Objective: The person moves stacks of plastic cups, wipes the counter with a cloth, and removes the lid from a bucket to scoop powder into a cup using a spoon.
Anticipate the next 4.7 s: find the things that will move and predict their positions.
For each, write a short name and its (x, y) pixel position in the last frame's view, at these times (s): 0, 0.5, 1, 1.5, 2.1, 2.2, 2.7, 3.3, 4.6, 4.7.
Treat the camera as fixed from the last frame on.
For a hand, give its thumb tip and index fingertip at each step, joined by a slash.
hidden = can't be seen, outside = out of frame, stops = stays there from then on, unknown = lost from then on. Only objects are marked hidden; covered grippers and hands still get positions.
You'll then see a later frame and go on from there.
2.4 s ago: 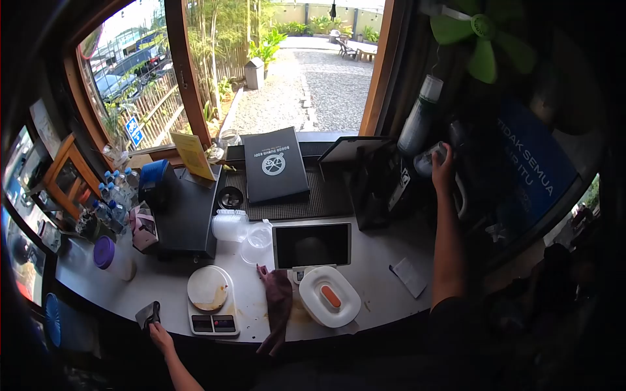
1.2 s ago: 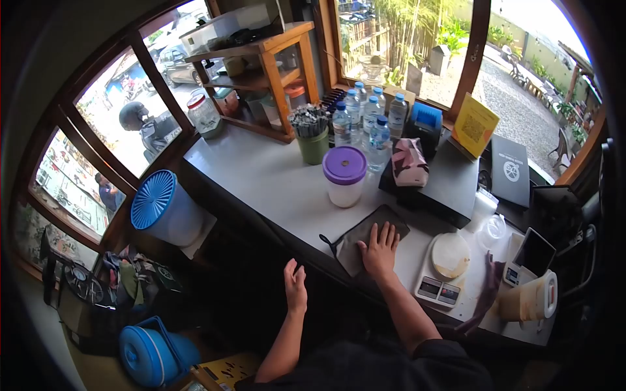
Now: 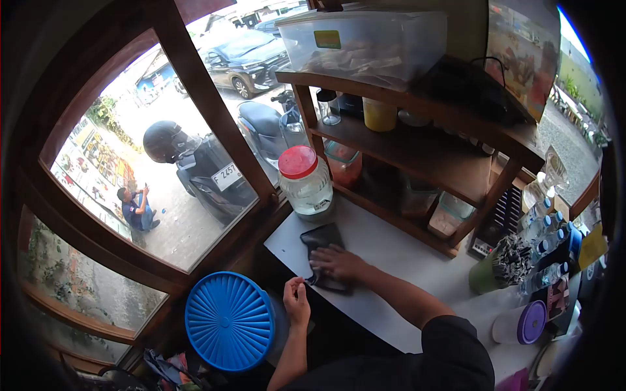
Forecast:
dark grey cloth: (327, 257) (385, 264) (385, 265) (405, 286) (419, 292) (443, 296) (400, 297) (350, 269) (413, 284) (414, 289)
blue ribbed bucket lid: (229, 321) (229, 321) (229, 321) (229, 321) (229, 321) (229, 321) (229, 321) (228, 322) (323, 277) (338, 278)
left hand: (300, 285)/(301, 281) (311, 254)/(307, 253) (312, 256)/(309, 256) (313, 258)/(310, 258) (312, 258)/(309, 258) (312, 258)/(308, 258) (341, 285)/(332, 281) (279, 336)/(264, 329) (337, 341)/(332, 344) (351, 328)/(349, 329)
right hand: (325, 273)/(313, 262) (380, 274)/(382, 255) (383, 275)/(384, 258) (401, 299)/(398, 283) (414, 302)/(416, 286) (433, 303)/(439, 287) (395, 309)/(391, 292) (348, 277)/(343, 262) (418, 273)/(418, 267) (422, 276)/(422, 270)

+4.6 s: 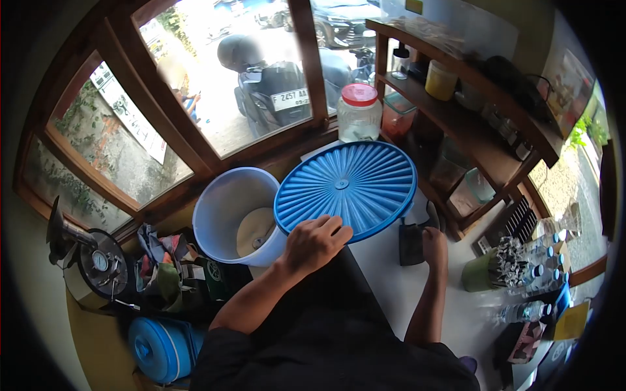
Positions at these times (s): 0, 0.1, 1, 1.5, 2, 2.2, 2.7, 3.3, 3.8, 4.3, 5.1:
blue ribbed bucket lid: (345, 191) (356, 202) (370, 203) stops
translucent plastic container: (488, 337) (488, 337) (488, 337) (488, 337) (457, 351) (465, 350) (410, 286) (226, 218) (232, 224) (239, 218) (240, 217)
left hand: (337, 241)/(333, 238) (352, 242)/(351, 238) (342, 308)/(343, 306) (240, 279)/(244, 280) (279, 277)/(284, 275) (279, 282)/(282, 280) (282, 277)/(290, 269) (212, 219)/(208, 209) (212, 214)/(211, 210) (216, 208)/(216, 204) (219, 206)/(220, 203)
right hand: (425, 232)/(427, 228) (427, 237)/(429, 233) (406, 292)/(417, 273) (293, 261)/(299, 253) (469, 352)/(490, 359) (455, 351)/(468, 357) (367, 312)/(376, 322) (233, 230)/(232, 224) (270, 222)/(271, 221) (268, 225)/(272, 224) (253, 221)/(258, 222)

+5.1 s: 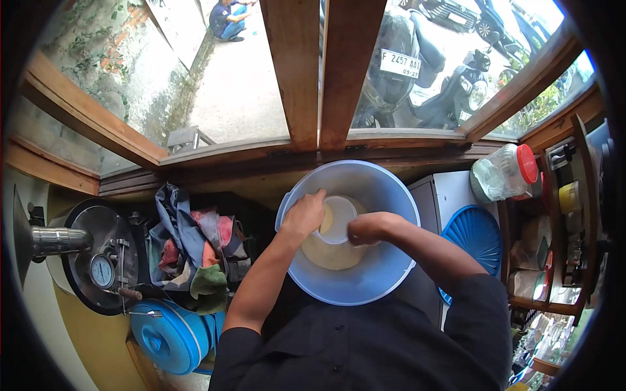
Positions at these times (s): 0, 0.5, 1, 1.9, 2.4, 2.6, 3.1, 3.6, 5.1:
translucent plastic container: (335, 220) (339, 233) (334, 236) (356, 244) (346, 238) (349, 234) (340, 218) (335, 213) (335, 224)
small metal spoon: hidden hidden (327, 225) (366, 234) (466, 244) stops
left hand: (319, 208)/(319, 200) (322, 219)/(323, 211) (317, 222)/(319, 212) (337, 229)/(336, 225) (329, 228)/(327, 224) (330, 224)/(329, 219) (320, 205)/(321, 198) (316, 201)/(318, 195) (321, 210)/(327, 200)
right hand: (362, 241)/(363, 241) (313, 237)/(313, 235) (337, 235)/(338, 233) (397, 239)/(391, 235) (473, 264)/(474, 259) (485, 264)/(490, 256) (355, 237)/(353, 231) (337, 253)/(334, 245) (367, 227)/(368, 231)

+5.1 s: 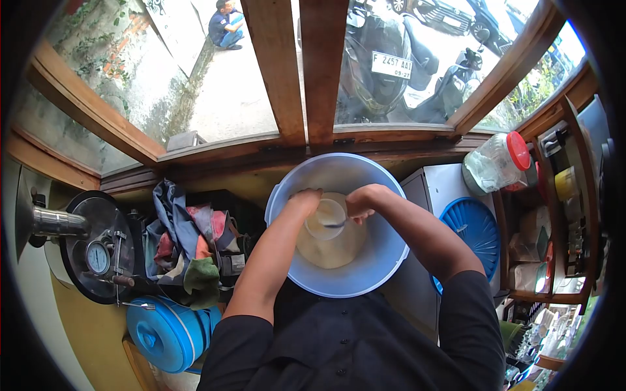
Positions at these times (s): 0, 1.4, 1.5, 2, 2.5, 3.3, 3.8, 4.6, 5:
large metal scoop spoon: (333, 225) (327, 230) (325, 223) (323, 241) (321, 257) (349, 243) (313, 250) (362, 230) (350, 214)
left hand: (312, 204)/(318, 195) (314, 205)/(316, 201) (313, 205)/(315, 202) (309, 209)/(314, 205) (309, 208)/(313, 204) (305, 213)/(319, 204) (306, 215)/(307, 214) (304, 213)/(306, 215) (301, 218)/(303, 220)
right hand: (357, 219)/(359, 224) (349, 228)/(350, 232) (350, 221)/(352, 226) (342, 242)/(339, 239) (344, 255)/(344, 258) (363, 240)/(363, 239) (334, 250)/(334, 254) (382, 225)/(381, 231) (361, 227)/(358, 226)

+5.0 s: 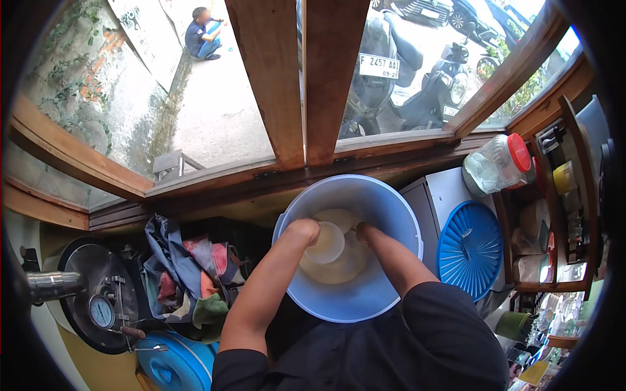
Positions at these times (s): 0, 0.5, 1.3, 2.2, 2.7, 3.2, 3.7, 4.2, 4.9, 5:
translucent plastic container: (324, 242) (323, 242) (323, 242) (323, 241) (323, 242) (331, 235) (325, 241) (327, 241) (333, 229) (332, 230)
large metal scoop spoon: (355, 231) (339, 214) (347, 219) (327, 272) (359, 260) (341, 270) (326, 278) (338, 260) (334, 267) (331, 277)
left hand: (305, 241)/(307, 242) (304, 241)/(305, 239) (311, 235)/(311, 225) (294, 217)/(306, 215) (293, 219)/(307, 218) (320, 216)/(325, 212) (319, 222)/(320, 215) (315, 228)/(321, 217) (319, 216)/(324, 206) (319, 217)/(323, 207)
right hand: (364, 239)/(361, 238) (360, 225)/(356, 225) (369, 222)/(370, 221) (351, 266)/(350, 270) (382, 252)/(384, 254) (344, 230)/(345, 230) (345, 270)/(347, 274) (363, 256)/(364, 260) (350, 265)/(351, 266) (350, 268)/(351, 270)

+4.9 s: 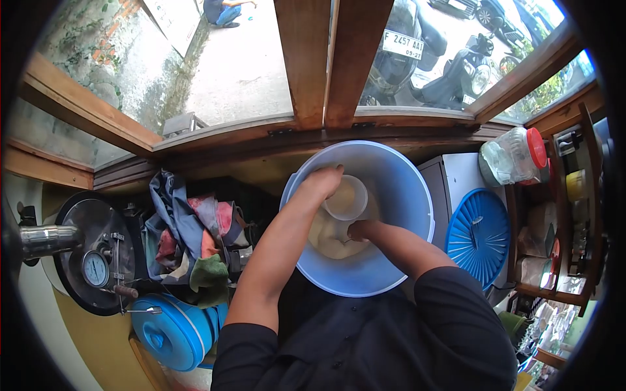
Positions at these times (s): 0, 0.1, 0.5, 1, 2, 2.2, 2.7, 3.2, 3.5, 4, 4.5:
translucent plastic container: (344, 197) (343, 198) (340, 202) (345, 196) (343, 200) (339, 205) (345, 196) (345, 197) (344, 199) (340, 199) (358, 187)
large metal scoop spoon: (339, 239) (336, 249) (339, 224) (350, 231) (335, 245) (343, 220) (340, 229) (338, 235) (340, 248) (352, 226) hidden
left hand: (331, 182)/(337, 172) (331, 183)/(337, 173) (327, 191)/(334, 178) (334, 182)/(334, 173) (332, 190)/(333, 178) (328, 195)/(332, 179) (331, 185)/(333, 172) (333, 182)/(334, 171) (332, 186)/(332, 176) (327, 189)/(330, 171) (347, 175)/(343, 160)
right hand: (356, 239)/(357, 240) (356, 242)/(357, 244) (365, 228)/(367, 233) (368, 233)/(370, 236) (359, 238)/(360, 243) (372, 220)/(370, 226) (364, 226)/(366, 226) (363, 234)/(363, 236) (363, 242)/(364, 246) (382, 229)/(381, 234) (351, 197)/(351, 197)

